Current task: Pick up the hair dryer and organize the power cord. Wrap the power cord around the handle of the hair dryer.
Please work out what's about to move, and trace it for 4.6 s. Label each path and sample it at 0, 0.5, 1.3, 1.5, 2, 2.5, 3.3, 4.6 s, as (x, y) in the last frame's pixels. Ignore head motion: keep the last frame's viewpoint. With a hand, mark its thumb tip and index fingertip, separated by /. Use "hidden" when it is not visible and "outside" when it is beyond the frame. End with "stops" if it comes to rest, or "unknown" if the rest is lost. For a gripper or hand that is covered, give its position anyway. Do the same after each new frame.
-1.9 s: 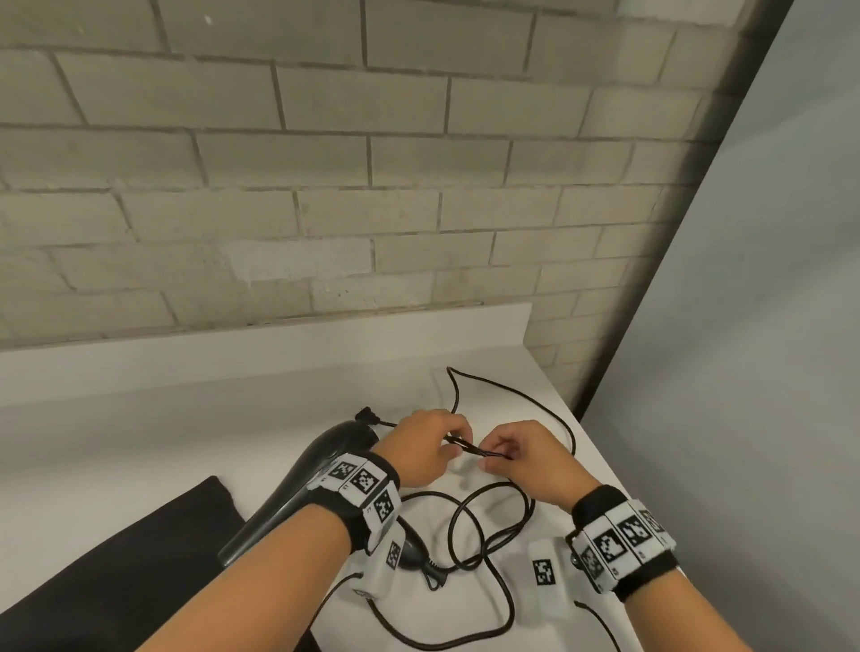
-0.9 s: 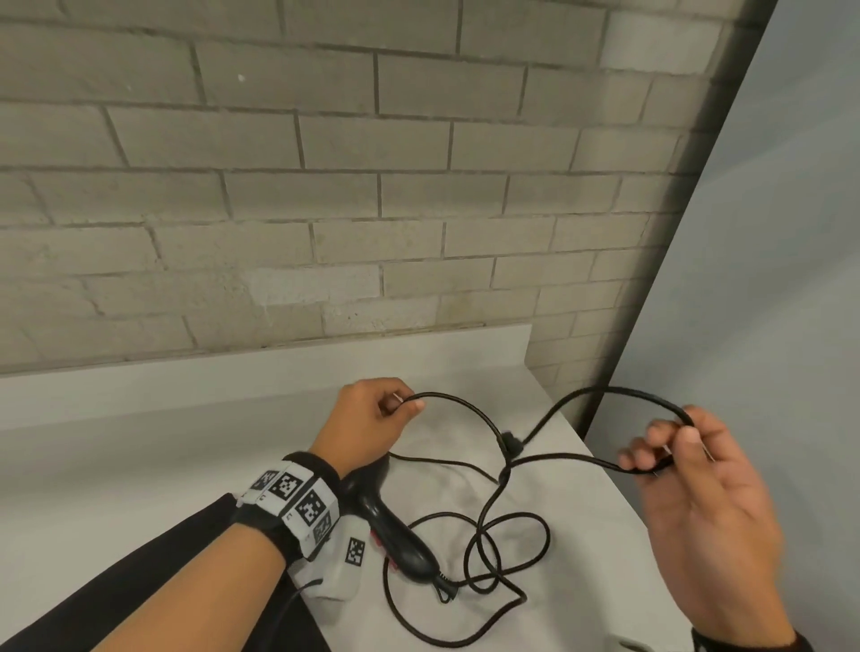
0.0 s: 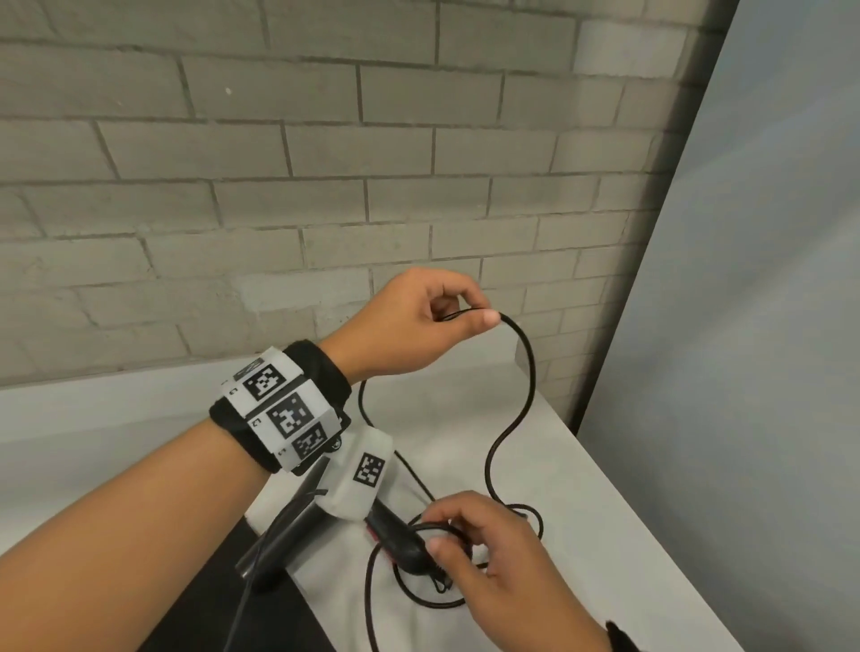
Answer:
black hair dryer: (306, 518) (323, 491) (339, 465) (333, 471) (291, 450) (303, 480) outside outside
black power cord: (489, 484) (511, 524) (475, 555) (476, 559) (452, 563) (402, 512) (316, 534) (255, 571)
left hand: (496, 313)/(484, 325) (598, 415)/(599, 384) (405, 533)/(406, 469) (423, 544)/(411, 501) (391, 492)/(412, 457) (353, 479)/(352, 421) (249, 583)/(262, 516) (157, 442)/(209, 457)
right hand: (431, 541)/(421, 526) (634, 391)/(598, 409) outside/(556, 539) outside/(528, 539) (565, 565)/(547, 519) (415, 451)/(432, 404) (285, 447)/(285, 410) (379, 541)/(360, 536)

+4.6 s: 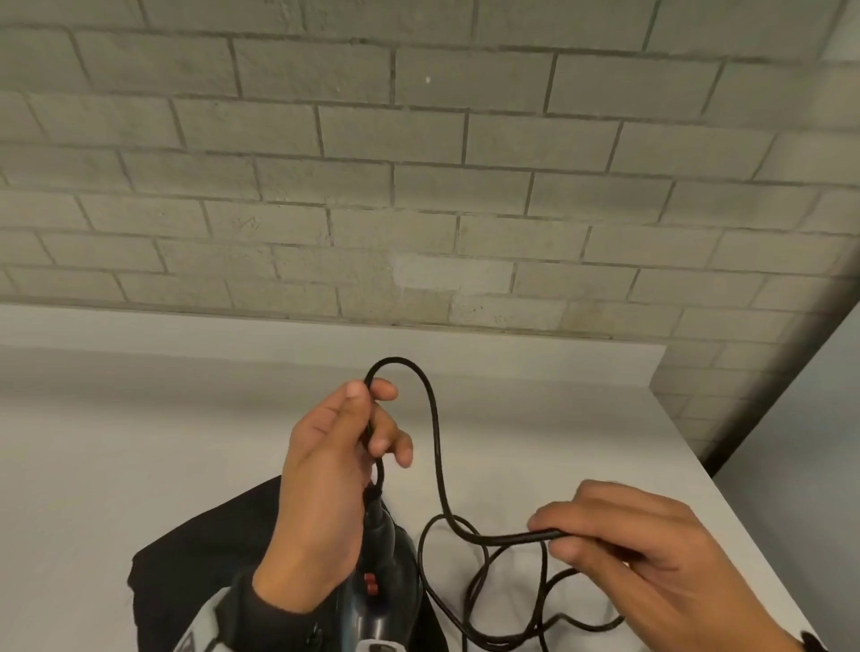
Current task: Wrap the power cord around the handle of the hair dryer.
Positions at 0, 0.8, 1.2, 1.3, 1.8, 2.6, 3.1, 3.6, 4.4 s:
black hair dryer: (379, 589) (400, 599) (399, 603) (396, 600) (403, 597) (385, 577) (390, 583) (405, 600) (423, 590)
black power cord: (464, 531) (487, 532) (498, 535) (499, 535) (509, 533) (473, 474) (463, 419) (470, 438) (511, 468)
left hand: (358, 389)/(398, 413) (425, 424)/(466, 461) (432, 439)/(464, 474) (438, 452)/(463, 472) (445, 473)/(465, 474) (360, 425)/(367, 427) (392, 433)/(410, 429) (449, 455)/(466, 460) (477, 489)/(489, 498)
right hand: (551, 539)/(527, 528) (474, 422)/(468, 390) (474, 422)/(450, 407) (474, 418)/(453, 406) (474, 412)/(457, 392) (487, 579)/(486, 585) (562, 540)/(540, 527) (499, 525)/(465, 497) (552, 498)/(522, 411)

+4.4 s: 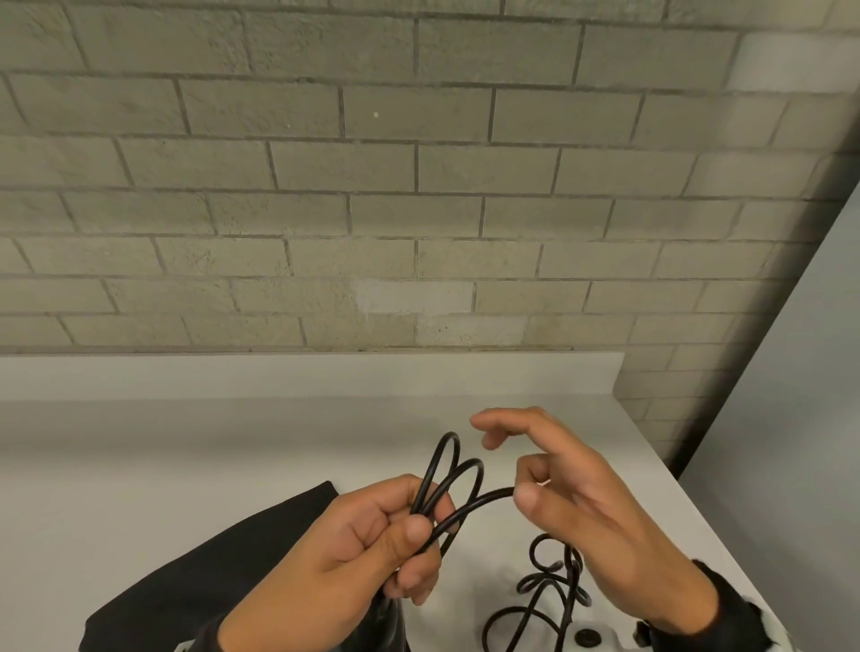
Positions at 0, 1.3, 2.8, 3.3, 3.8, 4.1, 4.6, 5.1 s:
black hair dryer: (383, 629) (392, 622) (388, 637) (386, 626) (347, 624) (349, 626) (359, 632) (348, 630)
black power cord: (457, 495) (480, 513) (479, 507) (462, 493) (392, 464) (402, 463) (418, 469) (439, 458)
left hand: (433, 517)/(449, 524) (452, 531)/(463, 549) (436, 524)/(448, 553) (402, 501)/(412, 525) (295, 466)/(314, 480) (306, 453)/(333, 466) (339, 448)/(365, 464) (297, 445)/(323, 455)
right hand: (503, 519)/(473, 434) (485, 515)/(467, 491) (497, 510)/(497, 476) (482, 510)/(477, 492) (526, 596)/(517, 576) (562, 591)/(574, 574) (537, 583)/(540, 559) (594, 492)/(593, 504)

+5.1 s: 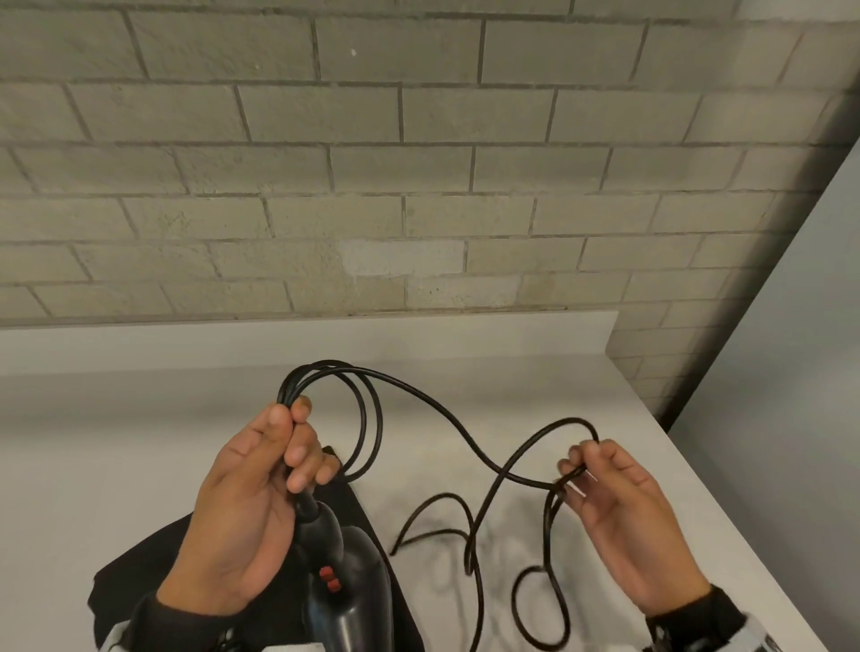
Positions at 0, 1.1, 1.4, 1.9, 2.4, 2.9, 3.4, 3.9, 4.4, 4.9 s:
black hair dryer: (341, 585) (349, 586) (350, 589) (334, 574) (342, 586) (353, 604) (355, 604) (349, 604) (349, 605) (373, 606)
black power cord: (430, 417) (387, 417) (393, 419) (353, 411) (385, 421) (423, 448) (444, 477) (443, 491) stops
left hand: (281, 407)/(309, 417) (326, 431)/(346, 440) (365, 440)/(380, 452) (260, 415)/(288, 422) (348, 424)/(369, 432) (410, 458)/(429, 477) (434, 485)/(451, 507) (426, 496)/(437, 510) (421, 482)/(446, 524) (436, 524)/(441, 517)
right hand: (587, 445)/(585, 457) (471, 446)/(449, 433) (442, 481)/(435, 497) (509, 520)/(484, 510) (468, 519)/(455, 519) (461, 460)/(449, 443) (479, 444)/(427, 416) (441, 498)/(445, 471) (448, 490)/(447, 480) (463, 469)/(457, 464)

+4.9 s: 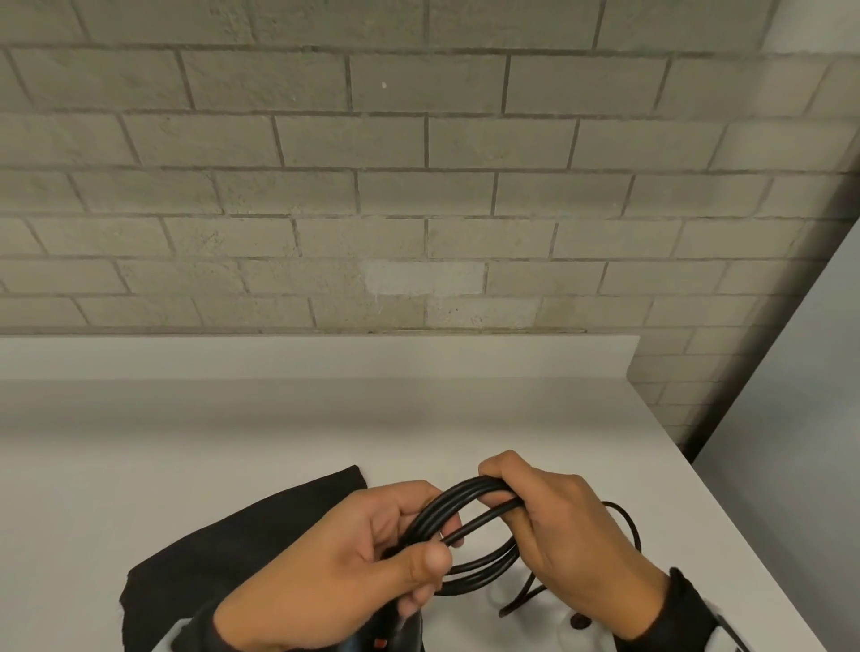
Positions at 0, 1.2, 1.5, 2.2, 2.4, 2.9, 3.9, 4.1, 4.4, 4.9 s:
black hair dryer: (390, 632) (400, 635) (401, 633) (406, 629) (409, 631) (406, 620) (403, 605) (398, 600) (363, 585) (335, 571)
black power cord: (465, 522) (477, 527) (473, 525) (465, 523) (460, 528) (448, 512) (451, 485) (448, 482) (407, 468) (383, 467)
left hand: (454, 551)/(459, 544) (456, 538)/(456, 552) (460, 545)/(454, 564) (439, 512)/(436, 544) (431, 499)/(418, 552) (443, 484)/(431, 513) (414, 431)/(407, 479) (407, 424)/(400, 476) (353, 406)/(357, 464) (347, 407)/(350, 461)
right hand: (481, 495)/(475, 489) (494, 525)/(496, 477) (518, 505)/(507, 490) (462, 533)/(456, 509) (472, 549)/(464, 537) (456, 541)/(472, 466) (509, 543)/(473, 537) (473, 634)/(505, 631) (590, 648)/(576, 598) (725, 518)/(631, 518)

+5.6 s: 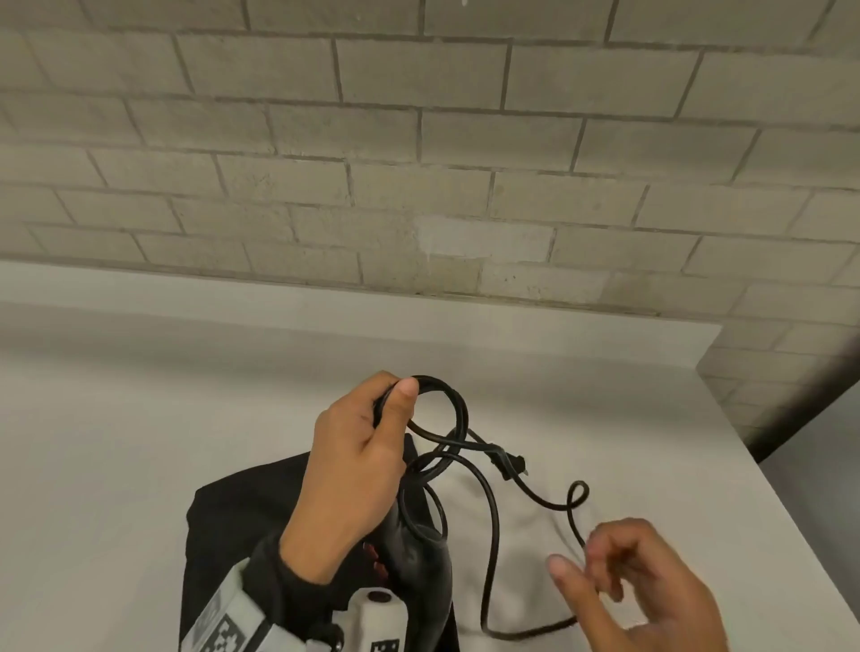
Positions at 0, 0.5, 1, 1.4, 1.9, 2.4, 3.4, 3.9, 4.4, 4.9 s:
black hair dryer: (414, 565) (416, 565) (412, 575) (422, 591) (446, 638) outside (444, 646) (448, 638) (453, 650) outside
black power cord: (443, 441) (443, 436) (436, 427) (459, 447) (508, 482) (541, 522) (517, 508) (535, 536) (524, 533) (512, 537)
left hand: (415, 381)/(417, 430) (415, 377)/(418, 423) (400, 373)/(400, 418) (430, 387)/(429, 440) (507, 492)/(488, 492) (556, 530)/(553, 544) (503, 508)/(497, 471) (524, 521)/(530, 514) (524, 539)/(530, 518) (504, 527)/(504, 501)
right hand: (531, 579)/(575, 567) (554, 527)/(543, 572) (810, 556)/(748, 554) (570, 533)/(579, 484) (542, 488)/(549, 493) (516, 435)/(529, 453) (527, 503)/(521, 519) (552, 597)/(552, 565) (554, 527)/(531, 543) (555, 503)/(530, 528)

